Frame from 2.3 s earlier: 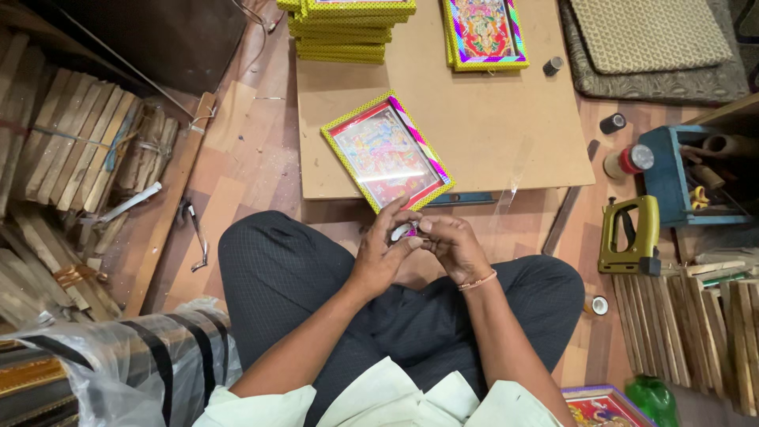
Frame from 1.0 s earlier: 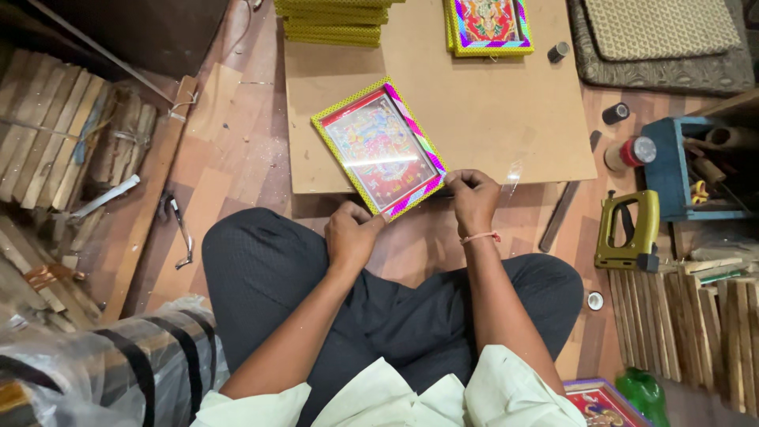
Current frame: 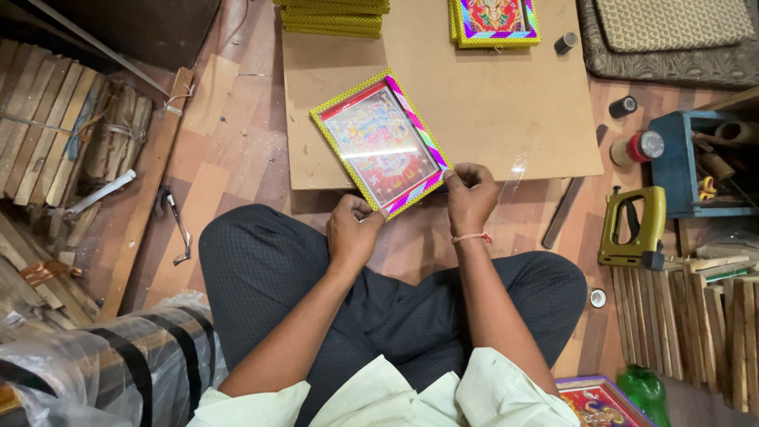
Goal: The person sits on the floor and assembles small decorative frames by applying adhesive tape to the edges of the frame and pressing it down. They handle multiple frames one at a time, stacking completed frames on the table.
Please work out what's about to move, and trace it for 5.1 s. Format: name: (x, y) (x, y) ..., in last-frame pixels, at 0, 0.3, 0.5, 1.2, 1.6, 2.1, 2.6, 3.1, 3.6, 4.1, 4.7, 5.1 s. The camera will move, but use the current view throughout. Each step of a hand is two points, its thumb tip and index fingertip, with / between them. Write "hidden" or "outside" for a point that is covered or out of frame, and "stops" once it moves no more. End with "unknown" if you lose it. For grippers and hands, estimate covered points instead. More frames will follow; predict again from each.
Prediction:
yellow picture frame with red deity print: (381, 145) (381, 145) (381, 145) (381, 145) (381, 145) (381, 145) (381, 145) (381, 145) (381, 145) (383, 141) (392, 138) (397, 139)
small roll of shiny striped tape: (362, 216) (363, 217) (364, 217) (366, 216) (369, 210) (369, 205) (368, 210) (368, 211) (373, 217) (370, 219) (367, 221) (388, 219)
left hand: (384, 212)/(368, 213) (386, 210)/(369, 212) (386, 211)/(369, 211) (384, 211)/(367, 210) (388, 204)/(373, 207) (388, 202)/(373, 198) (387, 202)/(378, 199) (383, 205)/(377, 199) (375, 196)/(377, 193) (320, 113)/(310, 114) (366, 196)/(358, 192) (398, 227)/(381, 181)
right hand: (450, 171)/(457, 168) (447, 169)/(453, 163) (449, 167)/(454, 163) (450, 165)/(455, 163) (390, 203)/(449, 184) (508, 172)/(521, 174) (403, 204)/(404, 188) (400, 206)/(401, 192) (400, 210)/(400, 198) (489, 171)/(511, 164) (459, 146)/(463, 140) (444, 184)/(438, 178)

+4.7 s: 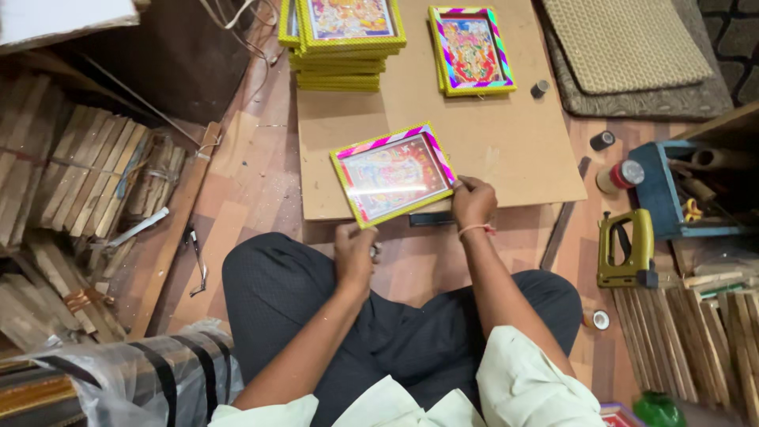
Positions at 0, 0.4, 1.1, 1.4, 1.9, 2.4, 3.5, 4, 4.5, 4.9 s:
small roll of shiny striped tape: (374, 251) (392, 247) (391, 247) (364, 233) (357, 232) (350, 230) (357, 233) (359, 233) (365, 234) hidden
left hand: (372, 228)/(364, 225) (402, 254)/(385, 213) (408, 250)/(393, 235) (386, 232)/(368, 236) (371, 223)/(356, 239) (370, 226)/(354, 225) (378, 230)/(361, 228) (380, 229)/(365, 226) (377, 227)/(362, 222) (375, 222)/(361, 220)
right hand: (456, 180)/(460, 175) (443, 215)/(438, 209) (417, 238)/(412, 237) (433, 212)/(436, 209) (463, 188)/(464, 190) (463, 189)/(464, 191) (468, 183)/(468, 183) (469, 180)/(471, 183) (462, 179)/(475, 179) (388, 222)/(431, 199)

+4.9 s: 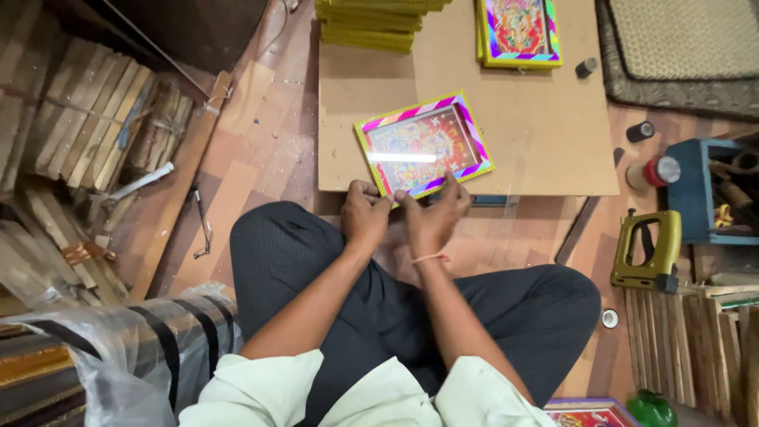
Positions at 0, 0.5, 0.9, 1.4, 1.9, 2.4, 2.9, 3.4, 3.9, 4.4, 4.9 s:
small roll of shiny striped tape: hidden hidden hidden (390, 217) (372, 185) (386, 203) (401, 222) (408, 225) (390, 214) (378, 206) (378, 206)
small cutting blade: hidden hidden (412, 208) (406, 212) (513, 196) hidden hidden hidden hidden hidden hidden
left hand: (388, 197)/(373, 193) (388, 195)/(374, 192) (395, 199)/(388, 198) (393, 199)/(391, 201) (367, 154)/(366, 156) (368, 145)/(352, 154) (413, 227)/(396, 181) (425, 237)/(417, 185) (412, 215)/(394, 221) (400, 204)/(383, 207) (401, 204)/(385, 204)
right hand: (402, 198)/(449, 177) (512, 188)/(531, 187) (413, 207)/(418, 190) (410, 209)/(413, 192) (512, 194)/(524, 179) (419, 206)/(428, 190) (455, 202)/(453, 191) (434, 221)/(425, 217) (437, 203)/(437, 201) (473, 179)/(471, 181) (473, 179)/(472, 181)

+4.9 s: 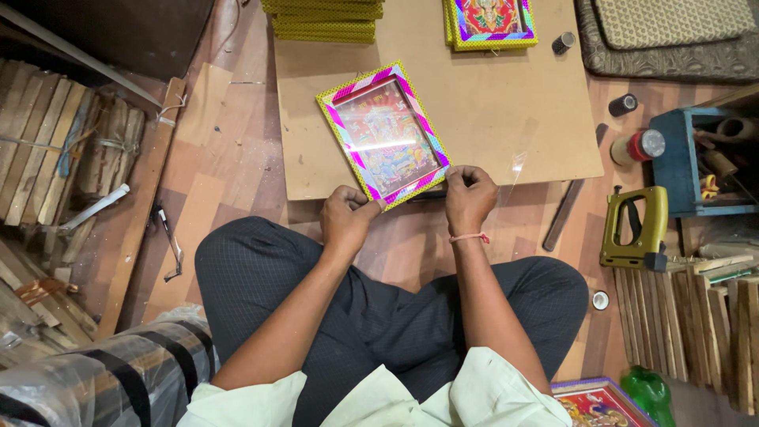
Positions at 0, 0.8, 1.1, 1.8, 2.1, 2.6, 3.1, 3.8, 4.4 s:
small roll of shiny striped tape: (358, 206) (358, 206) (358, 206) (360, 206) (364, 206) hidden hidden hidden (372, 214)
right hand: (454, 169)/(454, 172) (447, 168)/(458, 161) (455, 164)/(457, 161) (455, 164)/(458, 164) (393, 195)/(453, 174) (456, 153)/(458, 158) (501, 175)/(515, 172) (397, 206)/(399, 188) (397, 207)/(399, 190)

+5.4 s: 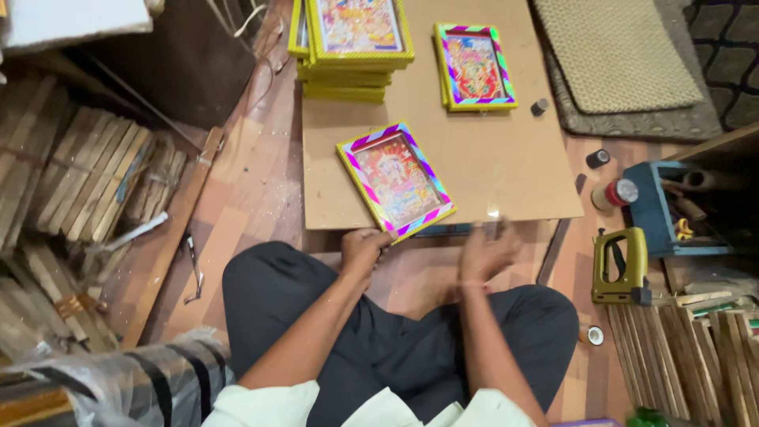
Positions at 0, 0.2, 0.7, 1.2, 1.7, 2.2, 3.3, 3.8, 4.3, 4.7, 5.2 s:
yellow picture frame with red deity print: (396, 183) (399, 184) (447, 196) (456, 224) (452, 185) (495, 79) (489, 68) stops
yellow picture frame with pink and blue deity print: (359, 24) (359, 24) (359, 24) (359, 24) (359, 24) (359, 24) (380, 20) (417, 202) (392, 192) (400, 193) (403, 189)
small roll of shiny striped tape: (382, 251) (382, 254) (345, 222) (368, 235) (383, 240) (386, 247) (391, 232) (372, 250) (380, 267) (386, 269) (394, 261)
left hand: (396, 230)/(392, 239) (398, 231)/(395, 240) (344, 193)/(352, 200) (382, 204)/(392, 209) (397, 217)/(405, 220) (395, 224)/(406, 217) (395, 205)/(407, 206) (367, 221)/(364, 217) (376, 241)/(373, 238) (384, 255)/(381, 237) (408, 271)/(390, 223)
right hand: (481, 221)/(502, 217) (425, 224)/(423, 226) (498, 224)/(489, 208) (535, 204)/(501, 196) (428, 222)/(429, 209) (490, 106)/(486, 103) (437, 49)/(435, 51) (476, 166)/(464, 173) (416, 170)/(429, 162) (440, 207)/(453, 193) (420, 255)/(405, 248)

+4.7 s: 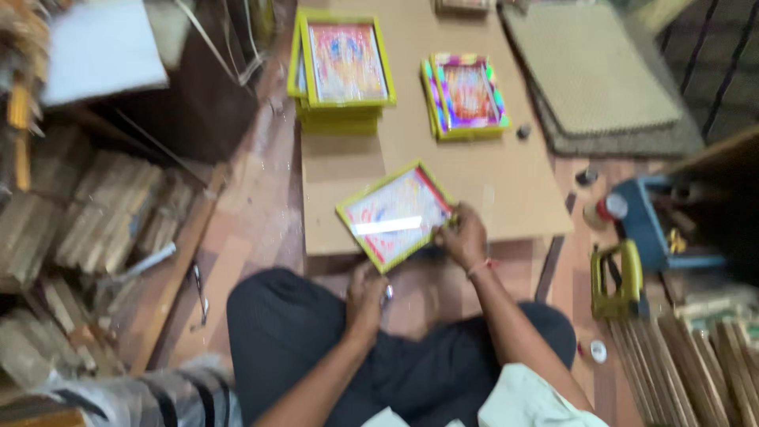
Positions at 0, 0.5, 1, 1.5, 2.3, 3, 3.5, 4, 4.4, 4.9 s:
small roll of shiny striped tape: (387, 292) (394, 283) (392, 284) (358, 271) (363, 275) (363, 276) (368, 278) (367, 277) (367, 275) (368, 268)
left hand: (384, 278)/(380, 260) (407, 292)/(388, 245) (408, 285)/(393, 268) (381, 263)/(366, 279) (383, 267)/(367, 268) (383, 268)/(369, 268) (385, 270)/(372, 269) (385, 270)/(371, 268) (384, 269)/(372, 268) (388, 262)/(375, 263)
right hand: (437, 229)/(449, 215) (418, 276)/(403, 269) (411, 276)/(407, 270) (462, 212)/(462, 213) (461, 216)/(463, 217) (459, 218)/(467, 212) (467, 215)/(470, 214) (466, 214)/(469, 213) (456, 220)/(475, 214) (460, 230)/(488, 224)

